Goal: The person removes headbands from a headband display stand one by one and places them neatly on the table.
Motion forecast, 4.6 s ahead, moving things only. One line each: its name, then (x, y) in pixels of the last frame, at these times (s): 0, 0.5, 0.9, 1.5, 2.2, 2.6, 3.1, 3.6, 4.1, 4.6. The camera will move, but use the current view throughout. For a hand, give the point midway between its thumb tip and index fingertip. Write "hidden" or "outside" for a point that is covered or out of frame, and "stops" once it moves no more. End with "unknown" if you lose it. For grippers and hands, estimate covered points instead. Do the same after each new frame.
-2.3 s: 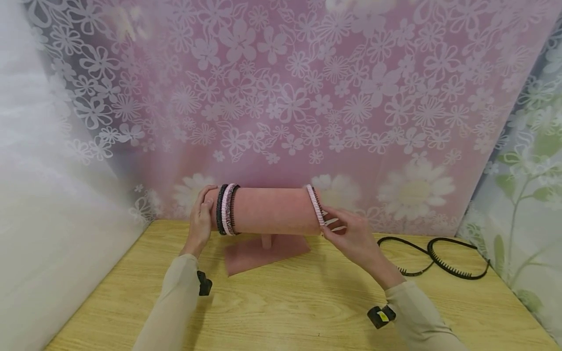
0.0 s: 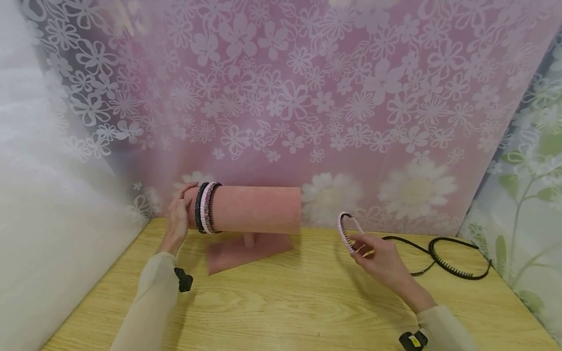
pink velvet headband display stand: (248, 211) (247, 211) (247, 210) (247, 210) (247, 211) (247, 211) (237, 210) (229, 210) stops
light pink toothed headband: (344, 233) (340, 240) (339, 244) (342, 250) stops
left hand: (198, 188) (202, 188) (201, 188) (201, 188) (202, 188) (200, 188) (186, 188) (179, 188) stops
right hand: (355, 246) (350, 253) (349, 257) (349, 264) (350, 264) (350, 264) (350, 264) (348, 248) (323, 223) (293, 205)

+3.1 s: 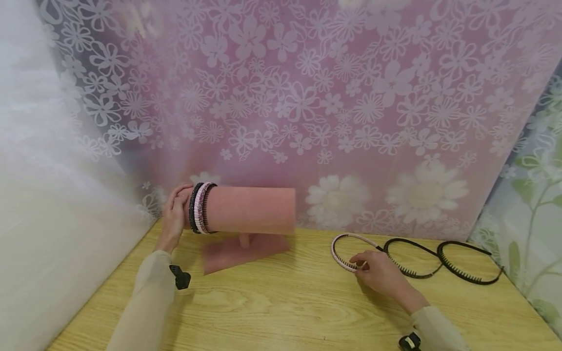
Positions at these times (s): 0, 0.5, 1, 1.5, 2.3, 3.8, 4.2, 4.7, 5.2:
pink velvet headband display stand: (243, 211) (236, 211) (233, 210) (232, 210) (232, 210) (288, 207) stops
dark purple patterned headband: (202, 208) (202, 208) (202, 208) (202, 208) (202, 208) (202, 208) (209, 208) (212, 207) (225, 206)
left hand: (194, 188) (187, 188) (183, 188) (183, 188) (184, 187) (208, 191) stops
right hand: (357, 268) (355, 251) (330, 226) (300, 206) (257, 198) (226, 202) (219, 204) (223, 204) (232, 199)

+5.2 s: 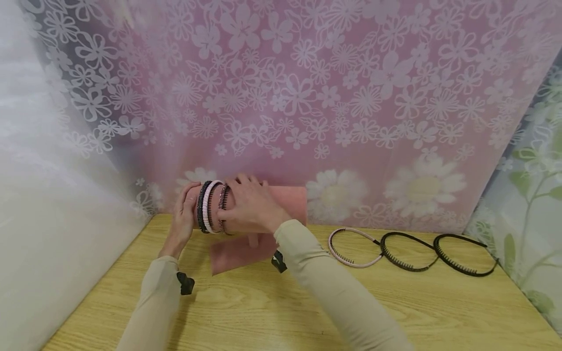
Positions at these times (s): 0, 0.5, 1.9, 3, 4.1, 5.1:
pink velvet headband display stand: (286, 202) (290, 201) (228, 210) (240, 210) (250, 211) (251, 211)
dark purple patterned headband: (222, 203) (229, 205) (241, 206) (253, 207) (270, 208) (287, 209)
right hand: (228, 195) (234, 197) (246, 197) (259, 199) (275, 199) (291, 201)

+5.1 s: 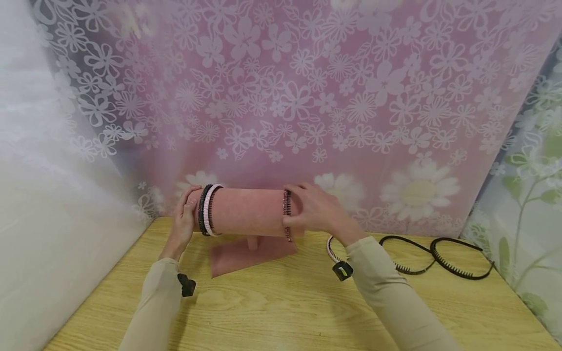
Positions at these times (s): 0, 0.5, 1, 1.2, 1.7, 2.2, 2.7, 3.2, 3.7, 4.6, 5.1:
dark purple patterned headband: (286, 211) (293, 211) (297, 210) (299, 210) (304, 210) (312, 210) (327, 210) (346, 220) (370, 224) (389, 250) (397, 264)
right hand: (290, 203) (294, 202) (300, 202) (302, 202) (307, 202) (316, 206) (335, 212) (354, 224) (378, 233) (407, 263) (428, 282)

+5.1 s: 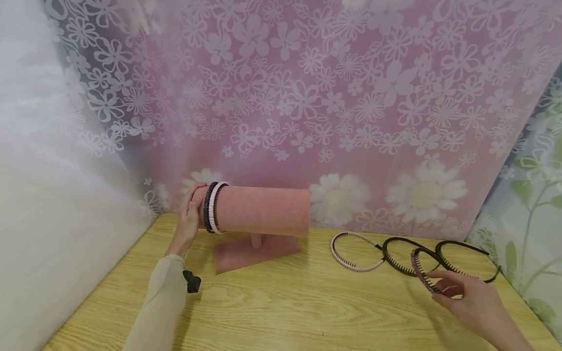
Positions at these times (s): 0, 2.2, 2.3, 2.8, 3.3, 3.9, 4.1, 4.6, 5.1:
dark purple patterned headband: (424, 271) hidden (501, 312) stops

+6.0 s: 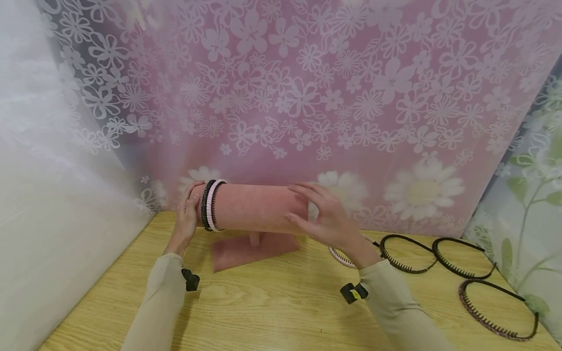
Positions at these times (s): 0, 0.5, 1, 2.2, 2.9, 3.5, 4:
pink velvet headband display stand: (253, 209) (252, 208) (236, 208) (288, 203) (286, 205) (289, 203) (297, 203)
light pink toothed headband: (209, 205) (209, 205) (209, 205) (209, 205) (210, 203) (221, 203) (232, 202)
left hand: (206, 186) (206, 186) (206, 186) (206, 186) (206, 186) (208, 185) (217, 185)
right hand: (294, 202) (273, 201) (250, 201) (223, 200) (219, 201) (228, 197) (236, 197)

